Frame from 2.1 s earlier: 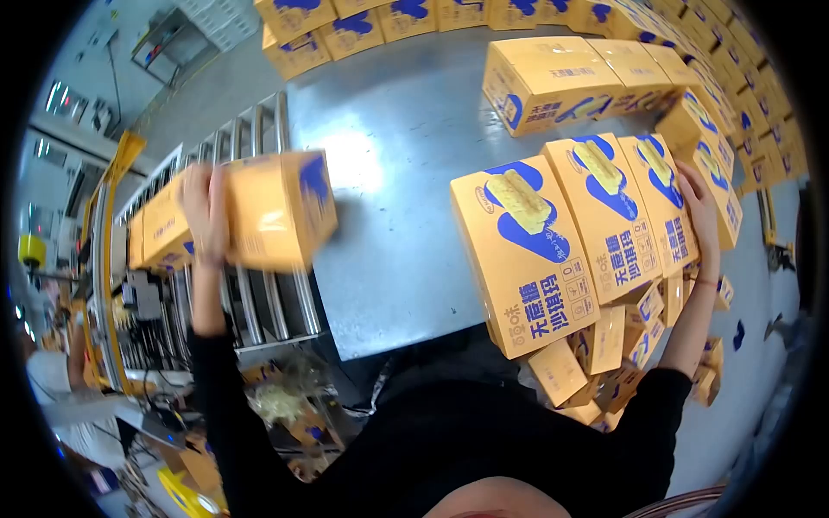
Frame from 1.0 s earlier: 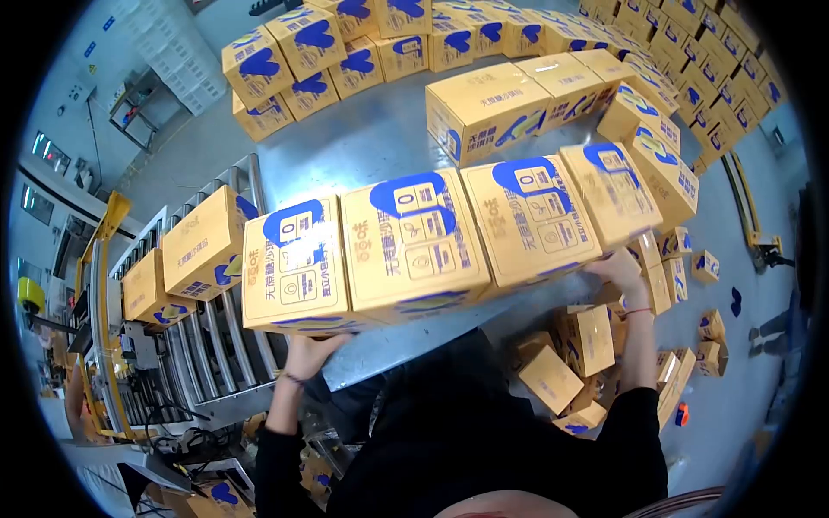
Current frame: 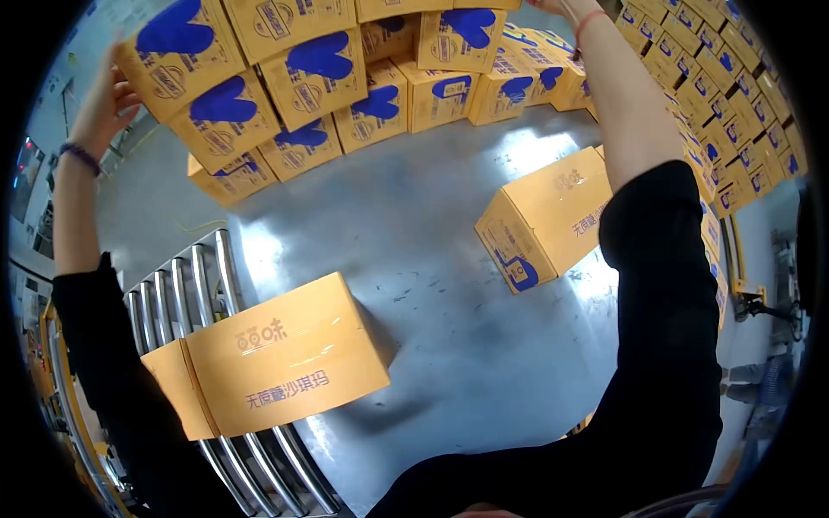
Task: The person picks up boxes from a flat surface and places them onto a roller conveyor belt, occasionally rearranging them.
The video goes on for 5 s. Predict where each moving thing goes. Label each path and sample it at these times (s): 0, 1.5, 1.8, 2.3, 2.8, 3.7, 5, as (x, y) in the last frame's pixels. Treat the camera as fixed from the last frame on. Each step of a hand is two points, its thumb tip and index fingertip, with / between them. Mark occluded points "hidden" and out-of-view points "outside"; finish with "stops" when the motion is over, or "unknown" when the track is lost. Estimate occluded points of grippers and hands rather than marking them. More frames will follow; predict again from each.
yellow snack carton: (179, 54) hidden hidden (165, 82) stops
yellow snack carton: (288, 19) hidden hidden (266, 24) stops
yellow snack carton: (285, 356) (382, 338) (516, 384) (422, 424) (428, 417) (634, 315) (561, 316)
yellow snack carton: (177, 388) (254, 445) (358, 497) (405, 509) (405, 496) (558, 354) (439, 362)
yellow snack carton: (544, 220) (544, 220) (544, 220) (548, 228) (579, 307) (663, 257) (652, 289)
yellow snack carton: hidden (220, 452) (220, 452) (220, 452) (220, 452) (310, 398) (329, 471)
left hand: (119, 42)/(143, 66) (215, 426)/(213, 412) outside/(329, 511) outside/(443, 511) outside/(439, 511) (313, 311)/(298, 292) (377, 492)/(360, 472)
right hand: outside (379, 421)/(355, 340) (522, 474)/(544, 427) (536, 205)/(534, 157) (597, 371)/(621, 322) (671, 281)/(679, 252) (617, 391)/(623, 357)

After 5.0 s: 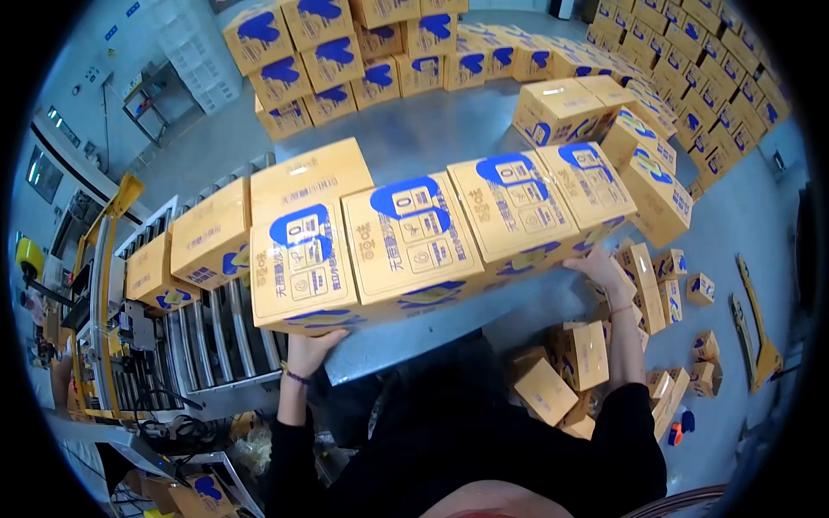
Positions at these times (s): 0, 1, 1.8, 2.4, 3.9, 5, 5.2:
yellow snack carton: (412, 246) outside hidden hidden hidden hidden hidden
yellow snack carton: (589, 188) (384, 8) hidden hidden hidden hidden hidden
yellow snack carton: (304, 265) outside (224, 4) hidden hidden hidden hidden
yellow snack carton: (311, 175) (311, 175) (311, 175) (311, 175) (432, 232) (531, 172) (544, 196)
yellow snack carton: (210, 233) (210, 233) (210, 233) (210, 233) (293, 280) (478, 234) (478, 234)
yellow snack carton: (155, 275) (155, 275) (155, 275) (155, 275) (155, 275) (253, 293) (258, 326)
left hand: (340, 330)/(330, 308) (201, 14)/(195, 24) (339, 69)/(340, 66) (285, 137)/(289, 122) (285, 295)/(283, 267) (301, 354)/(293, 351) (267, 391)/(254, 392)
right hand: (563, 264)/(566, 238) outside (399, 46)/(406, 55) (379, 130)/(358, 117) (448, 259)/(447, 191) (526, 202)/(543, 168) (396, 292)/(391, 223)

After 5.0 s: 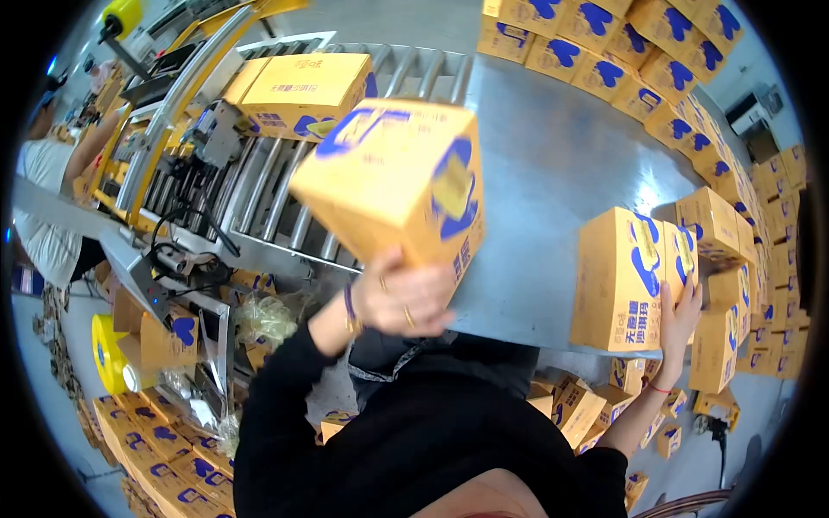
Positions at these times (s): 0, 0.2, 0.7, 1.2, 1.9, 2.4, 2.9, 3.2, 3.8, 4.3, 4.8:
yellow snack carton: (681, 265) (676, 293) stops
yellow snack carton: (395, 181) (387, 216) (368, 291) (671, 462) (612, 414) hidden hidden hidden hidden hidden hidden
yellow snack carton: (308, 95) (308, 95) (308, 95) (308, 95) (529, 151) (513, 348) (644, 487) (555, 487) (518, 490) stops
yellow snack carton: (244, 84) (244, 84) (244, 84) (244, 84) (244, 84) (244, 84) (244, 84) (455, 80) (434, 90) (563, 161) hidden
yellow snack carton: hidden hidden hidden hidden (320, 102) (320, 102) (320, 102) (320, 102) (320, 102) (473, 356) (665, 469)
left hand: (442, 292)/(436, 283) (396, 318)/(378, 311) (330, 317)/(348, 237) (659, 444)/(687, 406) (529, 178)/(554, 119) (470, 424)/(513, 320) (557, 90)/(558, 48) (472, 91)/(487, 61) (491, 289)/(516, 127) (657, 462)/(755, 371) (657, 509)/(687, 502)
right hand: (666, 286)/(690, 271) (579, 299)/(619, 242) (443, 364)/(491, 295) (629, 494)/(662, 484) (600, 429)/(621, 425) (590, 444)/(675, 350) outside/(665, 510) (548, 511)/(558, 517) (653, 459)/(684, 450) unknown

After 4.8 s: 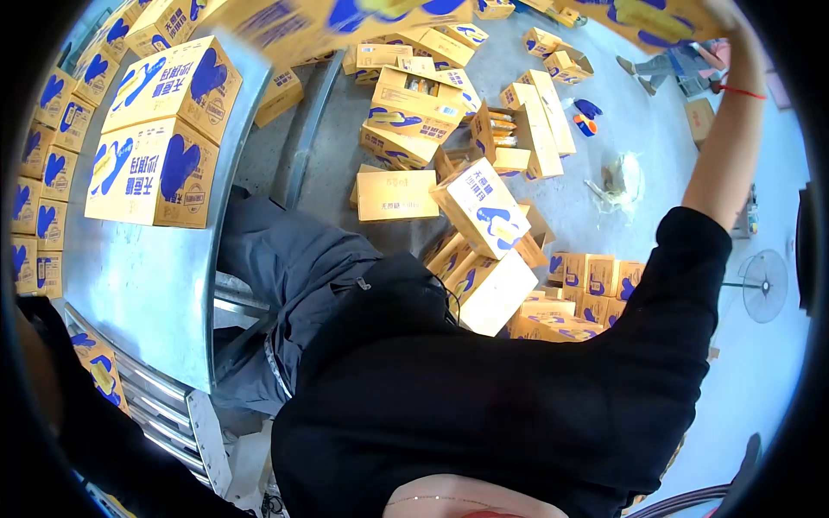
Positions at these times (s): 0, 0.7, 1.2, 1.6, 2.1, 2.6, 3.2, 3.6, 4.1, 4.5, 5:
yellow snack carton: (168, 88) (168, 88) (168, 88) (151, 106) (165, 97) (158, 101) (145, 102) (56, 166) (69, 146) stops
yellow snack carton: (152, 172) (152, 172) (152, 172) (136, 190) (143, 189) (139, 185) (121, 202) (51, 231) (60, 205) stops
yellow snack carton: (641, 19) (476, 100) hidden hidden hidden hidden hidden hidden hidden hidden hidden
yellow snack carton: (93, 369) (82, 368) (120, 388) (125, 277) (135, 285) (121, 278) (103, 314) (47, 295) (52, 268) (53, 263) (54, 261)
yellow snack carton: outside outside outside outside outside (213, 36) (175, 20) (80, 102) (77, 99) (77, 95) (90, 89)
yellow snack carton: hidden hidden (90, 440) (90, 440) (90, 440) (90, 440) (90, 440) (90, 440) (90, 440) (90, 440) (76, 344)
left hand: (90, 194)/(76, 78) (65, 361)/(63, 351) (96, 417)/(91, 410) (102, 325)/(97, 311) (109, 329)/(105, 317) (101, 308)/(119, 297) (127, 330)/(113, 330) unknown

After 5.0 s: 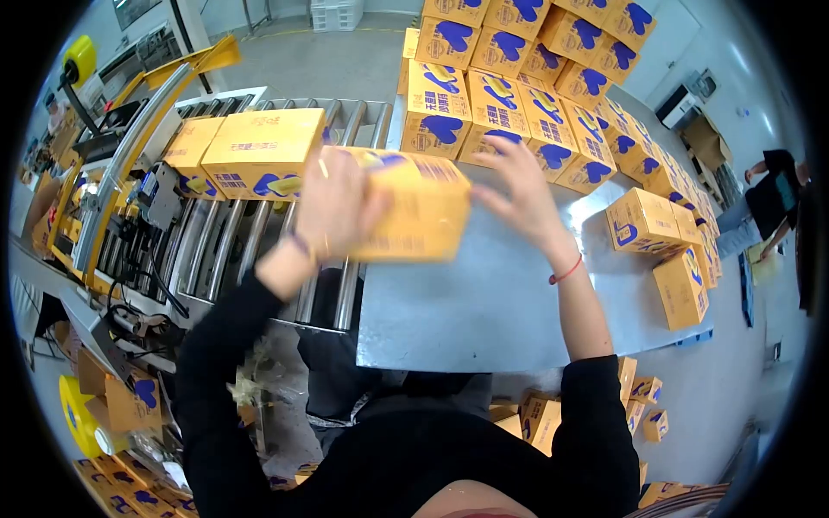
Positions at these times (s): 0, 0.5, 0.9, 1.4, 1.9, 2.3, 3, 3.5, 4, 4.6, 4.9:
yellow snack carton: (395, 205) (500, 281) (559, 260) (587, 266) (616, 280) (633, 282) (639, 290) (645, 295) (659, 290) (661, 311) (650, 306)
yellow snack carton: (263, 153) (328, 170) (494, 281) (530, 277) (530, 277) (583, 284) (602, 296) (602, 296) (628, 298) (633, 314) (608, 287)
yellow snack carton: (192, 155) (192, 155) (192, 155) (192, 155) (340, 243) (519, 280) (538, 296) (538, 296) (573, 310) (584, 316) (557, 293)
yellow snack carton: hidden hidden hidden (206, 152) (206, 152) (206, 152) (281, 148) (350, 246) (487, 300) (519, 306) (498, 278)
left hand: (382, 195)/(368, 178) (319, 122)/(303, 120) (489, 255)/(489, 213) (438, 205)/(435, 175) (289, 205)/(297, 185) (495, 267)/(478, 227) (305, 99)/(296, 92) (379, 239)/(366, 188) (498, 290)/(494, 244) (494, 292)/(498, 247) (416, 262)/(415, 237)
right hand: (478, 200)/(486, 151) (516, 311)/(543, 250) (565, 280)/(584, 253) (583, 264)/(612, 250) (577, 268)/(613, 250) (610, 277)/(635, 261) (634, 287)/(651, 270) (630, 286)/(650, 270) (645, 285)/(661, 269) (651, 294)/(660, 283) (441, 325)/(456, 282)

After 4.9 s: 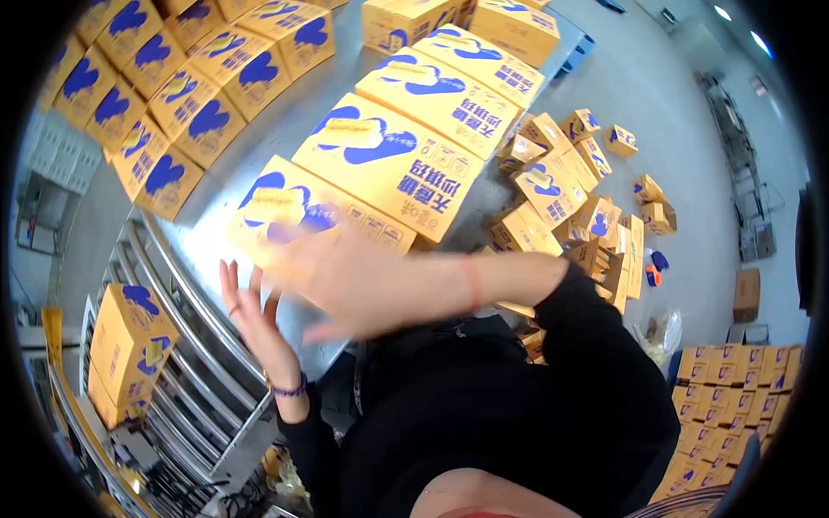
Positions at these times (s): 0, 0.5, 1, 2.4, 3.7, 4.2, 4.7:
yellow snack carton: (317, 218) (403, 168) (432, 156) hidden hidden hidden hidden
yellow snack carton: (133, 339) (133, 339) (133, 339) (133, 339) (320, 237) (291, 330) (291, 330)
yellow snack carton: (110, 399) (110, 399) (110, 399) (110, 399) (110, 399) (159, 405) (193, 394)
left hand: (243, 293)/(227, 267) (323, 419)/(337, 417) (283, 503)/(280, 503) (263, 504)/(271, 508) stops
right hand: (322, 314)/(286, 269) (455, 145)/(414, 116) (219, 180)/(194, 159) (218, 199)/(196, 162) (285, 202)/(261, 157) (167, 399)/(129, 383) (239, 366)/(179, 337)

